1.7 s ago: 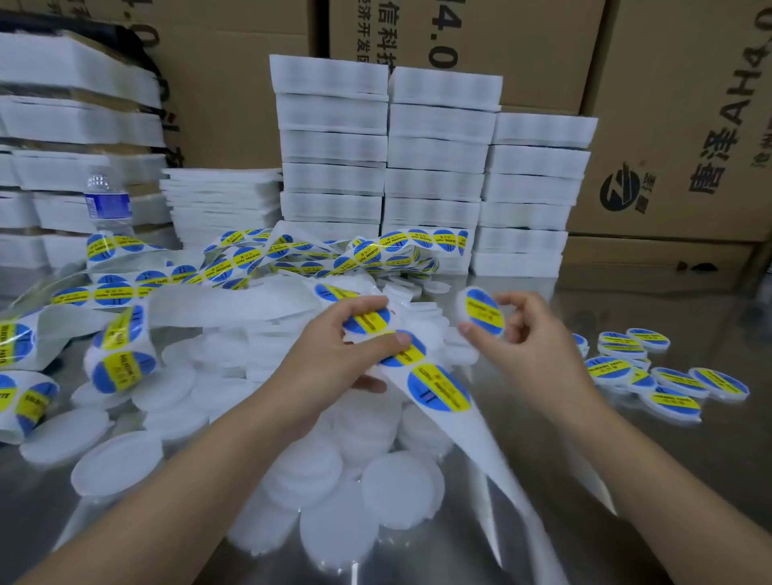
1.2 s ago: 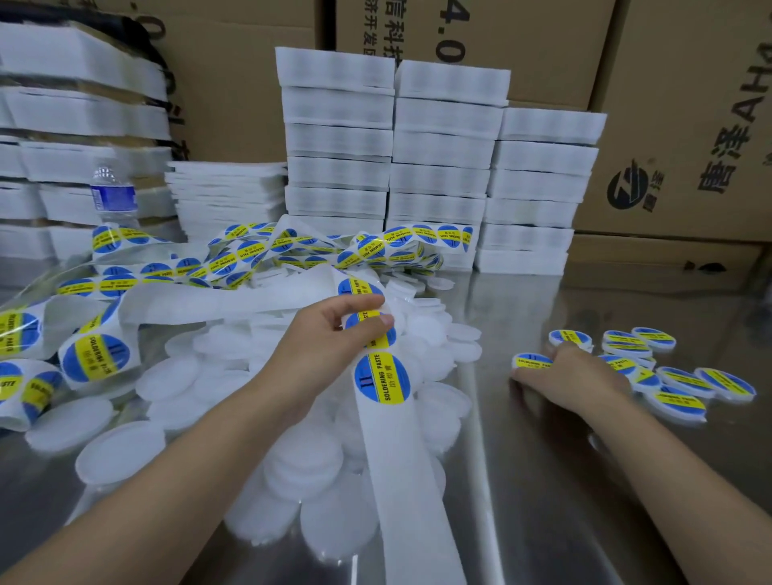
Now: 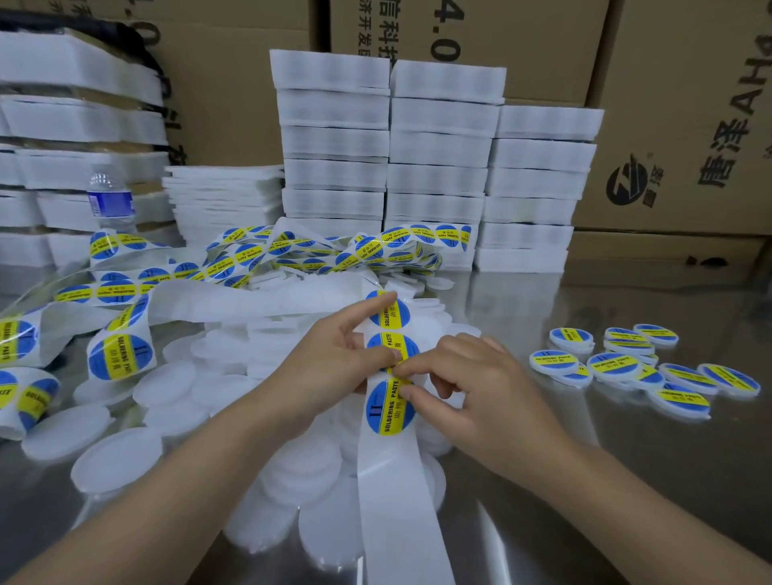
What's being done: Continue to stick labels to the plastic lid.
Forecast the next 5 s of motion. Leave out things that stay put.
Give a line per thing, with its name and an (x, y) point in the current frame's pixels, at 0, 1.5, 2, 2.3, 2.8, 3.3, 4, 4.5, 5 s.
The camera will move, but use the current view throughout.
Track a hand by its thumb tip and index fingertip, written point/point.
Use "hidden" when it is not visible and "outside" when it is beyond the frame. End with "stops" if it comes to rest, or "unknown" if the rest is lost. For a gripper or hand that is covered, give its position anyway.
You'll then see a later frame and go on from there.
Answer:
long white backing strip of blue and yellow labels: (390, 350) (352, 340) (361, 344) (377, 344) (371, 350) stops
round white plastic lid: hidden (441, 404) (458, 368) (429, 360) (416, 338) stops
round blue and yellow sticker: (391, 406) hidden (465, 293) (447, 290) (456, 264) (427, 332) (423, 335) stops
round blue and yellow sticker: (392, 352) (357, 344) (364, 355) (378, 360) (376, 378) stops
round blue and yellow sticker: (387, 310) (332, 297) (348, 304) (371, 309) (364, 322) (366, 321) stops
left hand: (400, 350)/(408, 293) (348, 343)/(381, 308) (373, 337)/(393, 330) (408, 364)/(422, 334) (396, 338)/(403, 357) (399, 337)/(406, 359) (402, 340)/(404, 359) stops
right hand: (404, 387)/(396, 375) (415, 404)/(436, 337) (429, 362)/(456, 306) (431, 347)/(433, 302) (485, 298)/(461, 293) (470, 301)/(447, 340) (468, 302)/(447, 344) (466, 304)/(445, 344) (465, 309)/(442, 345)

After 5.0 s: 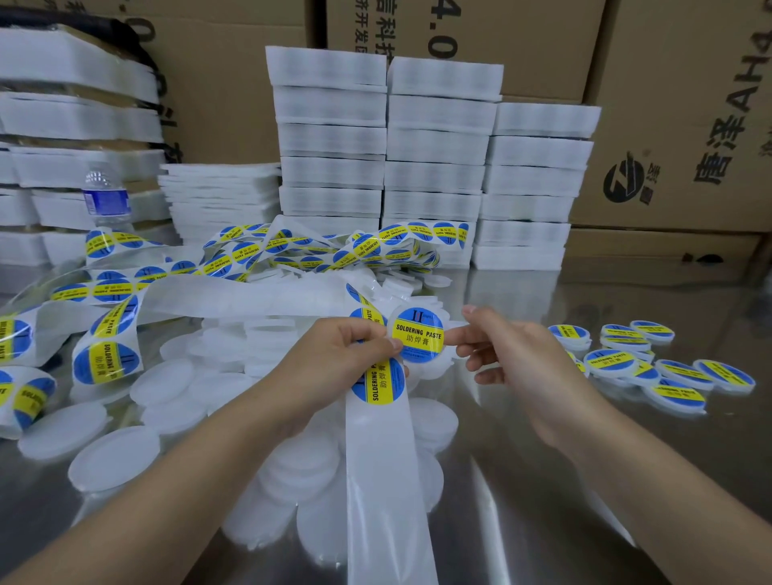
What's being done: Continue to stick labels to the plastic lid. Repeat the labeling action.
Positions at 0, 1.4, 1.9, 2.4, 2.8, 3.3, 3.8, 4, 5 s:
long white backing strip of blue and yellow labels: (374, 350) (392, 363) (388, 359) (391, 351) (391, 356) (390, 347) (388, 351) (391, 353) (339, 332)
round white plastic lid: (417, 334) (440, 348) (431, 344) (479, 310) (524, 358) hidden hidden hidden hidden
round blue and yellow sticker: (417, 334) (441, 348) (432, 344) (480, 311) (525, 356) hidden hidden hidden hidden
round blue and yellow sticker: (378, 379) (393, 416) (390, 407) (399, 367) (397, 367) (397, 371) (398, 373) (401, 380) (423, 371)
round blue and yellow sticker: (368, 318) (392, 338) (387, 332) (379, 313) (382, 318) (392, 331) (387, 333) (392, 332) (342, 332)
left hand: (400, 340)/(403, 359) (441, 378)/(436, 392) (438, 369)/(432, 378) (427, 365)/(431, 333) (426, 395)/(433, 331) (420, 387)/(454, 341) (410, 387)/(442, 371) (415, 391)/(448, 369) (316, 305)/(325, 253)
right hand: (462, 306)/(439, 342) (429, 332)/(440, 335) (441, 320)/(424, 320) (454, 328)/(482, 290) (517, 362)/(544, 358) (423, 357)/(417, 350) (419, 370)/(413, 358) (420, 372)/(417, 365) (471, 294)/(449, 365)

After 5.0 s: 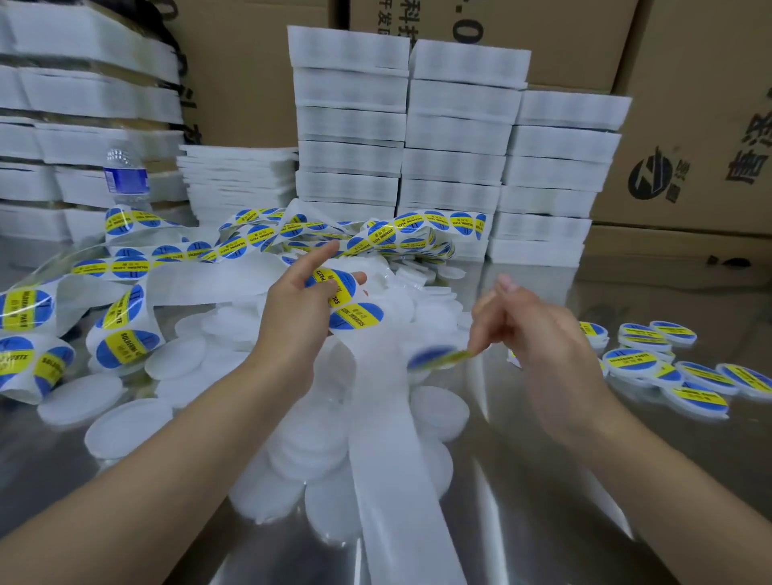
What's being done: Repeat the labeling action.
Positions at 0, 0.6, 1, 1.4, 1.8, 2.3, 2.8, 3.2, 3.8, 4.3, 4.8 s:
long white backing strip of blue and yellow labels: (352, 316) (369, 330) (384, 338) (393, 355) (393, 356) (393, 356) (394, 356) (394, 357) (392, 353) (407, 370) (407, 377)
round white plastic lid: (439, 410) (443, 401) (441, 344) (445, 325) (438, 325) (438, 324) (439, 320) (438, 321) (437, 315) (457, 333) (463, 346)
round blue and yellow sticker: (438, 357) (463, 296) (478, 261) (465, 239) (465, 230) (457, 315) (441, 318) (438, 321) (437, 315) (459, 331) (463, 345)
round blue and yellow sticker: (356, 316) (371, 358) (389, 373) (397, 397) (395, 392) (394, 389) (395, 390) (394, 390) (394, 385) (405, 415) (403, 423)
left hand: (330, 288)/(341, 236) (360, 305)/(396, 277) (405, 333)/(423, 304) (431, 331)/(433, 350) (423, 333)/(430, 347) (424, 331)/(430, 344) (427, 331)/(432, 346) (425, 331)/(432, 346) (422, 327)/(432, 336) (455, 356)/(461, 362) (458, 375)/(452, 382)
right hand: (492, 280)/(465, 351) (423, 407)/(431, 314) (428, 345)/(467, 262) (426, 358)/(452, 264) (460, 309)/(466, 262) (517, 282)/(476, 319) (505, 284)/(462, 320) (505, 287)/(464, 323) (516, 277)/(476, 289) (448, 324)/(439, 302) (449, 324)/(447, 323)

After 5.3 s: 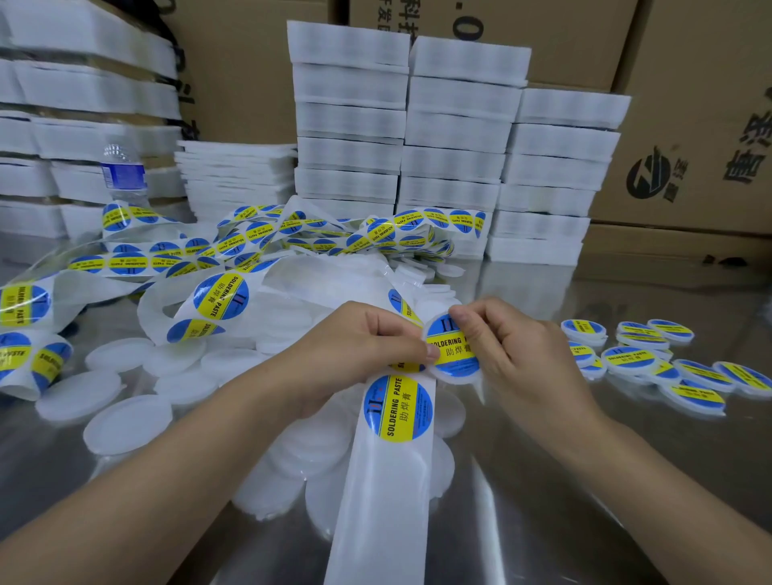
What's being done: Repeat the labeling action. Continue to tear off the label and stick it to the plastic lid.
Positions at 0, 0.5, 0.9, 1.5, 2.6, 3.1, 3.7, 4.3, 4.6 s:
long white backing strip of blue and yellow labels: (403, 368) (396, 355) (395, 349) (390, 341) (396, 338) (396, 341) (352, 320) (359, 325) (372, 337)
round white plastic lid: (455, 346) (449, 327) (455, 317) (526, 351) (550, 346) stops
round blue and yellow sticker: (455, 345) (449, 327) (455, 317) (526, 350) (551, 345) stops
round blue and yellow sticker: (398, 408) (393, 394) (393, 388) (390, 379) (402, 389) (402, 401) (413, 382) hidden hidden
left hand: (437, 357)/(439, 365) (425, 338)/(437, 342) (427, 317)/(441, 333) (412, 322)/(437, 326) (394, 339)/(438, 316) (404, 348)/(412, 278) (337, 291)/(353, 230) (350, 301)/(393, 285) (368, 315)/(413, 309)
right hand: (460, 307)/(450, 329) (436, 324)/(441, 279) (429, 343)/(449, 271) (512, 349)/(539, 340) (410, 370)/(405, 345) (411, 380)/(411, 371) (474, 305)/(441, 378) (414, 412)/(420, 333) (412, 414)/(419, 329)

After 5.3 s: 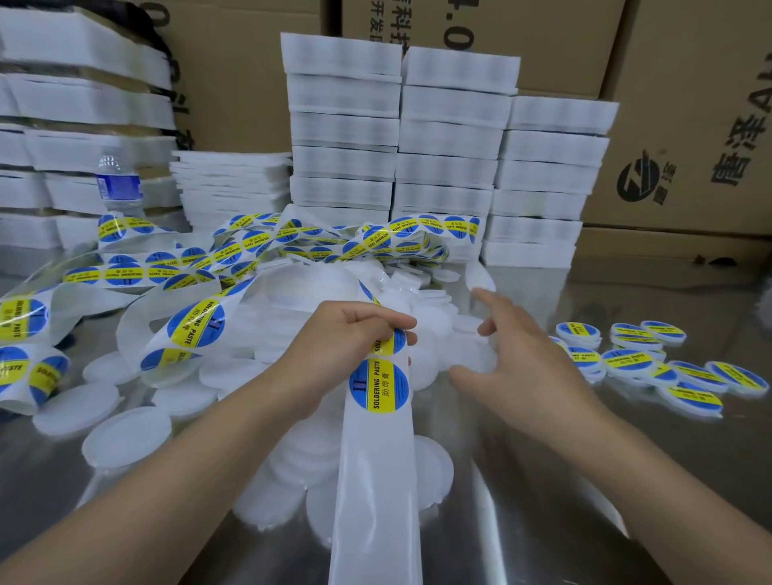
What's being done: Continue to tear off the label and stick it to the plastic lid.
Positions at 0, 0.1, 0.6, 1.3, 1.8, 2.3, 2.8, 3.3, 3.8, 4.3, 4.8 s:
long white backing strip of blue and yellow labels: (381, 350) (383, 350) (383, 354) (384, 357) (381, 351) (383, 352) (385, 355) (381, 354) (395, 369) (400, 382) (400, 380)
round white plastic lid: (469, 357) (470, 344) (445, 333) (433, 332) (426, 319) (431, 318) (434, 320) (429, 319) (451, 327) (461, 341) (458, 341)
round blue and yellow sticker: (479, 277) (487, 258) (465, 242) (447, 244) (453, 299) (437, 318) (435, 320) (429, 319) (454, 326) (463, 340) (459, 341)
left hand: (382, 329)/(421, 326) (394, 325)/(425, 329) (421, 318)/(428, 331) (415, 331)/(424, 342) (409, 320)/(421, 334) (413, 320)/(425, 335) (415, 324)/(429, 336) (408, 319)/(423, 337) (436, 340)/(450, 343) (449, 354)/(458, 368) (444, 354)/(452, 373)
right hand: (448, 366)/(466, 281) (447, 354)/(473, 265) (428, 357)/(453, 258) (424, 364)/(440, 268) (505, 274)/(477, 306) (494, 286)/(458, 318) (493, 287)/(455, 316) (498, 285)/(467, 287) (445, 324)/(459, 306) (452, 320)/(466, 321) (464, 304)/(467, 323)

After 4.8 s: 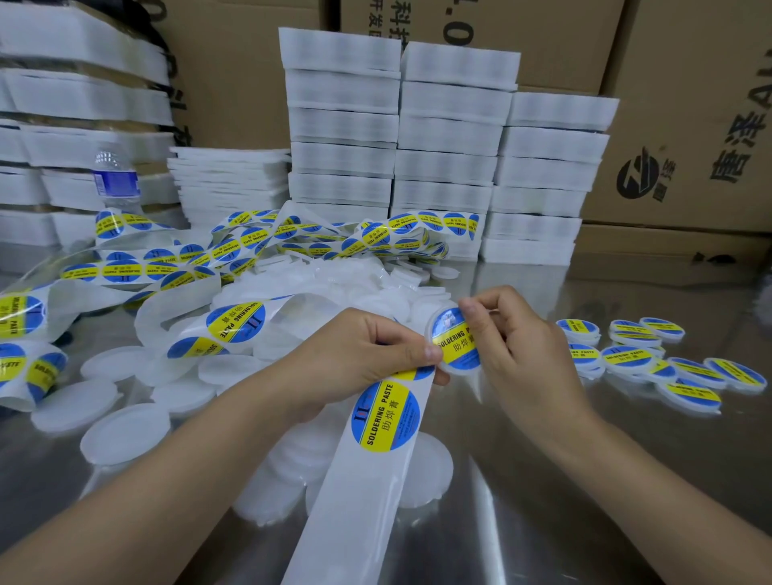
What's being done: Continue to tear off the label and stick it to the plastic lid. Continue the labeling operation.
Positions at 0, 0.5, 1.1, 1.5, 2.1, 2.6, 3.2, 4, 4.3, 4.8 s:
long white backing strip of blue and yellow labels: (399, 376) (400, 375) (399, 371) (388, 351) (382, 329) (410, 332) (515, 298) (455, 292) (452, 301) (388, 331)
round white plastic lid: (457, 338) (457, 337) (458, 336) (440, 316) (522, 354) hidden hidden hidden hidden (535, 344)
round blue and yellow sticker: (458, 338) (458, 336) (458, 336) (440, 314) (522, 352) hidden hidden hidden hidden (535, 341)
left hand: (444, 350)/(451, 370) (446, 349)/(452, 365) (445, 346)/(451, 360) (422, 324)/(430, 338) (408, 327)/(405, 242) (413, 311)/(416, 242) (412, 294)/(435, 316) (256, 262)/(261, 253) (326, 294)/(335, 271) (341, 294)/(354, 281)
right hand: (464, 300)/(467, 319) (469, 298)/(468, 319) (474, 295)/(474, 320) (421, 353)/(437, 273) (503, 360)/(537, 346) (450, 293)/(432, 312) (527, 303)/(484, 277) (533, 419)/(429, 358) (503, 312)/(436, 340) (430, 385)/(394, 379)

